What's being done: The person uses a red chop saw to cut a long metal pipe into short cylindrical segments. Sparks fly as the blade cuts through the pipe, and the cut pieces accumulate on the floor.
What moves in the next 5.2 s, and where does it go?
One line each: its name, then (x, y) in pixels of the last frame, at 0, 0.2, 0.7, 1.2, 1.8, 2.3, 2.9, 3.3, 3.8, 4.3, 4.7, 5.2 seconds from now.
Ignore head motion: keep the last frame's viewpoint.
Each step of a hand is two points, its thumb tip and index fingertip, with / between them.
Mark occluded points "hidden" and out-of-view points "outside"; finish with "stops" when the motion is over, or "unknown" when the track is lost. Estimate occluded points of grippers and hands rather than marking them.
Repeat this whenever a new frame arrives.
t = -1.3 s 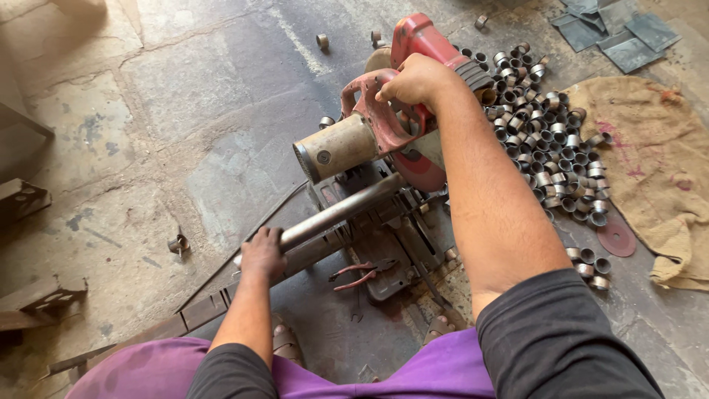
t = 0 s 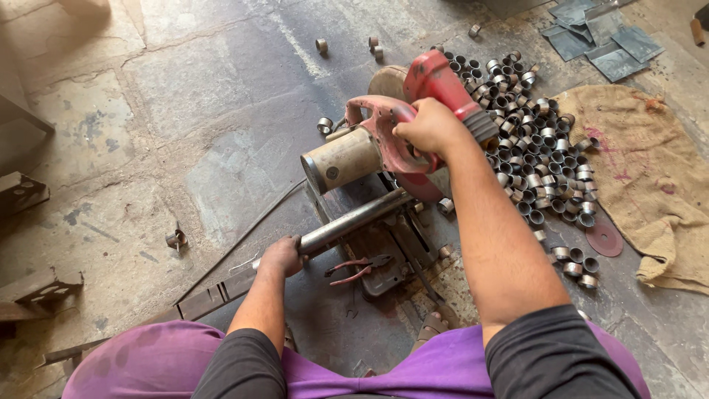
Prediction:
red chop saw: (395, 139) (396, 143) (397, 146) (393, 145) (393, 151) (393, 154) (395, 159) (395, 161) (397, 166) stops
right hand: (397, 133)/(401, 128) (397, 141)/(402, 134) (398, 145)/(405, 138) (397, 142)/(404, 134) (398, 151)/(407, 144) (401, 158)/(408, 148) (403, 166)/(413, 151) (406, 172)/(414, 156) (408, 182)/(419, 164) (411, 189)/(423, 171) stops

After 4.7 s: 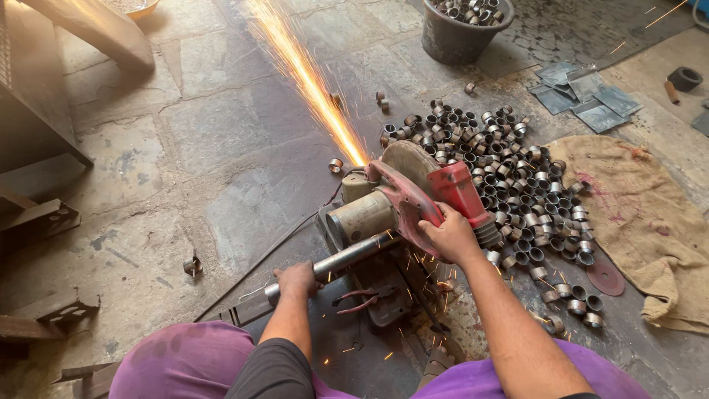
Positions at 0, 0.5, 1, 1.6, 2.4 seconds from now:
long metal pipe: (335, 263) (334, 262) (334, 261) (344, 261) (349, 258)
red chop saw: (408, 205) (406, 205) (407, 204) (402, 176) (397, 171)
right hand: (421, 224)/(431, 207) (420, 224)/(432, 206) (423, 221)/(431, 203) (404, 166)/(406, 161) (399, 163)/(401, 159)

